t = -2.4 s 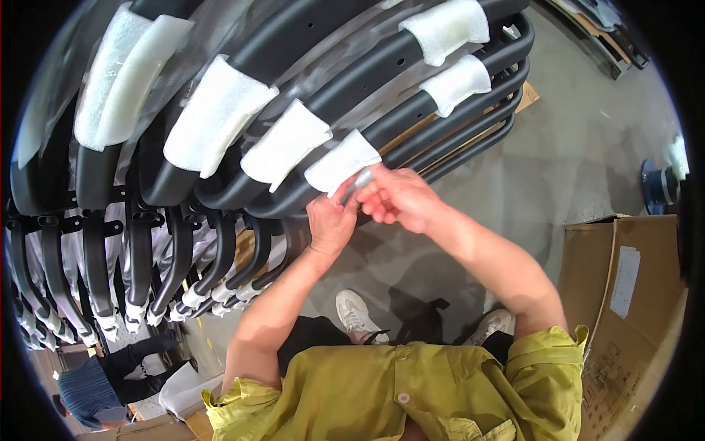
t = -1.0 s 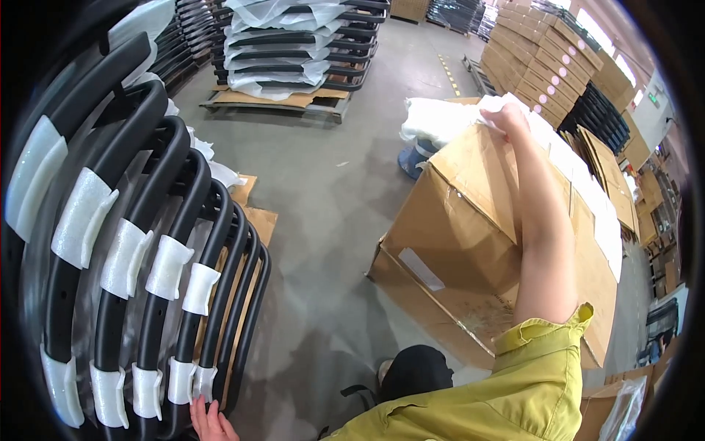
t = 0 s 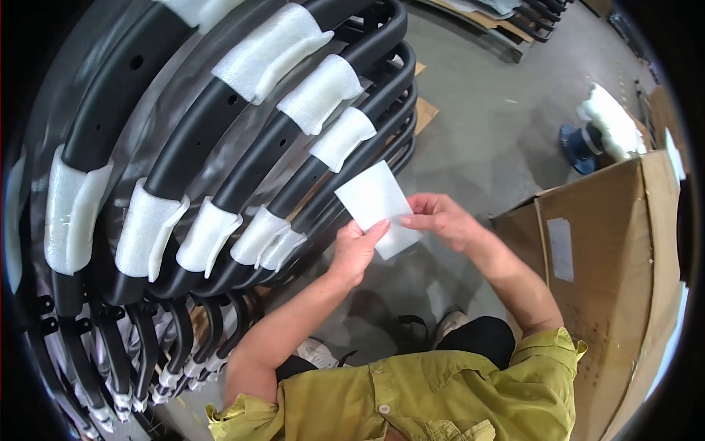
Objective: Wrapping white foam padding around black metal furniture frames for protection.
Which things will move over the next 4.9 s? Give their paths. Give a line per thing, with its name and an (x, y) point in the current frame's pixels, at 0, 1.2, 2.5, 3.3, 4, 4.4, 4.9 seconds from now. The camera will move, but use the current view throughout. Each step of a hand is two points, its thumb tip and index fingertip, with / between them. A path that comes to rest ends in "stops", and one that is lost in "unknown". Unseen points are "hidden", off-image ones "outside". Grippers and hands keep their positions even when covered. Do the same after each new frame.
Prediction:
white foam sheet: (378, 208) (361, 164) (368, 149) (362, 158) stops
white foam sheet: hidden hidden hidden hidden (672, 152) (538, 159) (355, 275)
left hand: (386, 222)/(387, 214) (345, 182)/(346, 172) (357, 164)/(350, 143) (341, 163)/(347, 139) (337, 175)/(340, 156) (433, 230)/(437, 193) (360, 279)/(362, 269)
right hand: (408, 218)/(403, 206) (368, 162)/(364, 166) (385, 137)/(374, 159) (436, 95)/(434, 88) (671, 154)/(675, 158) (588, 166)/(578, 159) (372, 270)/(364, 262)

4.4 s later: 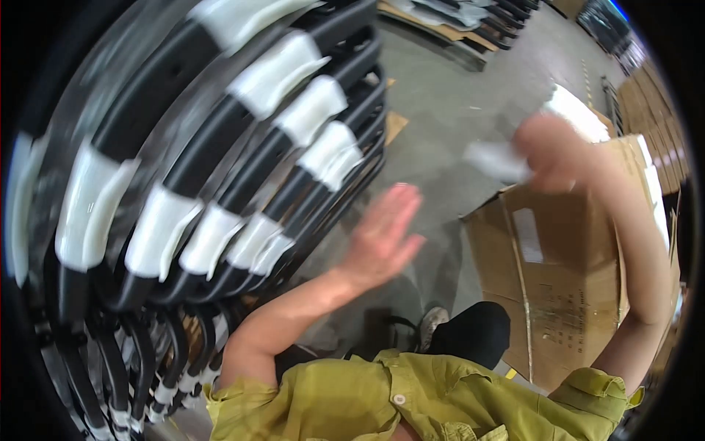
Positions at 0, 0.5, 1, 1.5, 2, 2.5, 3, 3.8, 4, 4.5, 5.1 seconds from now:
white foam sheet: (498, 162) (338, 278) (315, 267) (301, 265) (292, 257) (295, 255) (296, 251) (294, 247) (294, 247) (296, 249) (298, 251)
left hand: (410, 229)/(412, 197) (343, 281)/(344, 273) (285, 251)/(268, 237) (285, 254)/(276, 248) (283, 274)/(280, 269) (291, 268)/(291, 262) (287, 263)/(282, 251) (289, 267)/(280, 253) (294, 268)/(282, 253) (275, 263)/(275, 255) (264, 259)/(263, 250)
right hand: (543, 164)/(534, 159) (354, 272)/(346, 266) (310, 252)/(307, 253) (299, 257)/(295, 251) (293, 266)/(291, 266) (301, 268)/(304, 276) (295, 267)/(302, 278) (286, 252)/(288, 268) (288, 254)/(290, 267) (298, 251)/(301, 248) (589, 75)/(593, 90)

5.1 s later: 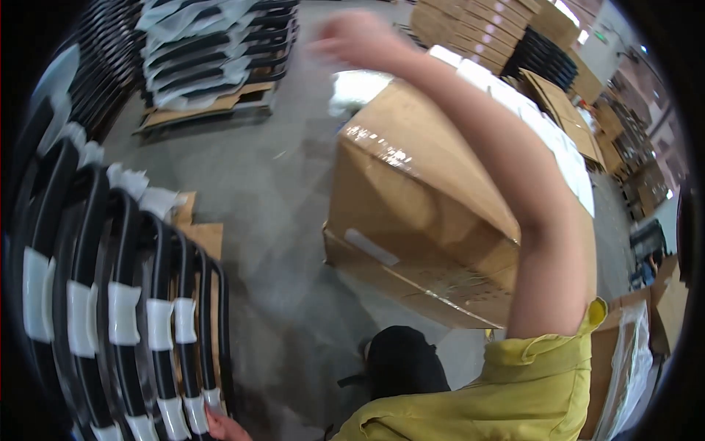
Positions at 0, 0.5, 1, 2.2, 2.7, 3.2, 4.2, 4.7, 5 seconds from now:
white foam sheet: (584, 198) (588, 200) (334, 247) (225, 326) (226, 326) (212, 321) (203, 310) (203, 309) (202, 319)
left hand: (208, 411)/(202, 404) (226, 403)/(208, 397) (311, 387)/(277, 362) (194, 327)/(183, 329) (195, 329)/(190, 335) (211, 341)/(205, 332) (209, 327)/(196, 316) (211, 321)/(198, 315) (203, 321)/(193, 315)
right hand: (305, 50)/(325, 57) (583, 185)/(597, 196) (462, 132)/(457, 127) (231, 317)/(227, 316) (234, 321)/(235, 323) (218, 319)/(221, 320) (205, 318)/(215, 326) (208, 285)/(213, 300) (220, 319)/(203, 317)

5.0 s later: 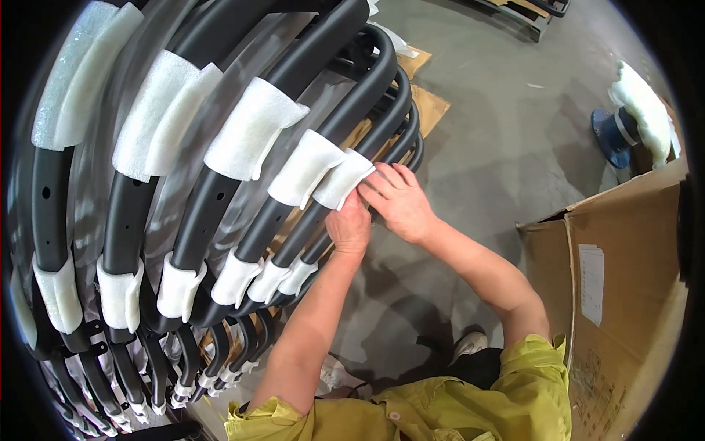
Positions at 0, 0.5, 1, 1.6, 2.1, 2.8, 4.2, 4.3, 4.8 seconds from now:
white foam sheet: (366, 187) (384, 182) (369, 189) stops
white foam sheet: hidden hidden hidden hidden (470, 278) (385, 294) (328, 274) stops
left hand: (362, 188)/(356, 174) (387, 198)/(365, 193) (371, 192)/(361, 172) (368, 198)/(359, 171) (380, 331)/(378, 295) (346, 305)/(345, 289) (320, 290)/(318, 285) (321, 286)/(318, 282) (321, 284)/(315, 269)
right hand: (384, 201)/(368, 186) (414, 209)/(404, 195) unknown

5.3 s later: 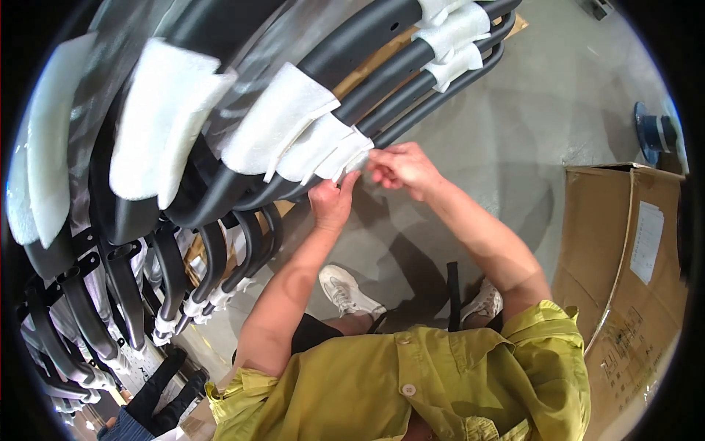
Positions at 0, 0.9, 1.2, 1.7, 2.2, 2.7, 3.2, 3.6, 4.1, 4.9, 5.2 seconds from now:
white foam sheet: hidden hidden hidden hidden hidden (463, 172) (440, 123) (433, 119) (440, 108) (448, 96) (444, 98)
left hand: (355, 175)/(342, 171) (316, 172)/(320, 165) (313, 167)/(315, 155) (367, 217)/(377, 197) (533, 272)/(584, 234) (469, 184)/(465, 171) (417, 106)/(397, 100) (417, 113)/(412, 106) (432, 122)/(433, 112) (432, 123)/(426, 97) (426, 106)/(412, 112)

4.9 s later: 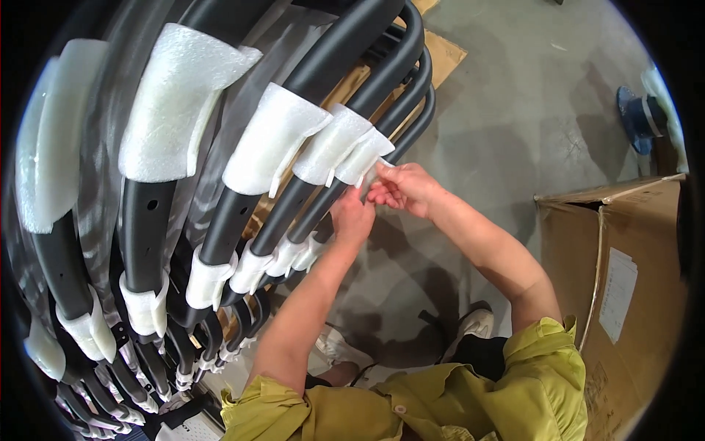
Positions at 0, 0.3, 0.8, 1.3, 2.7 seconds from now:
white foam sheet: (381, 169) (376, 174) (369, 182) (369, 182) hidden
left hand: (374, 196)/(364, 172) (367, 179)/(359, 184) (347, 194)/(347, 180) (403, 336)/(409, 319) unknown
right hand: (376, 166)/(375, 185) (394, 197)/(388, 185) (387, 177)/(381, 153) outside/(445, 416) unknown

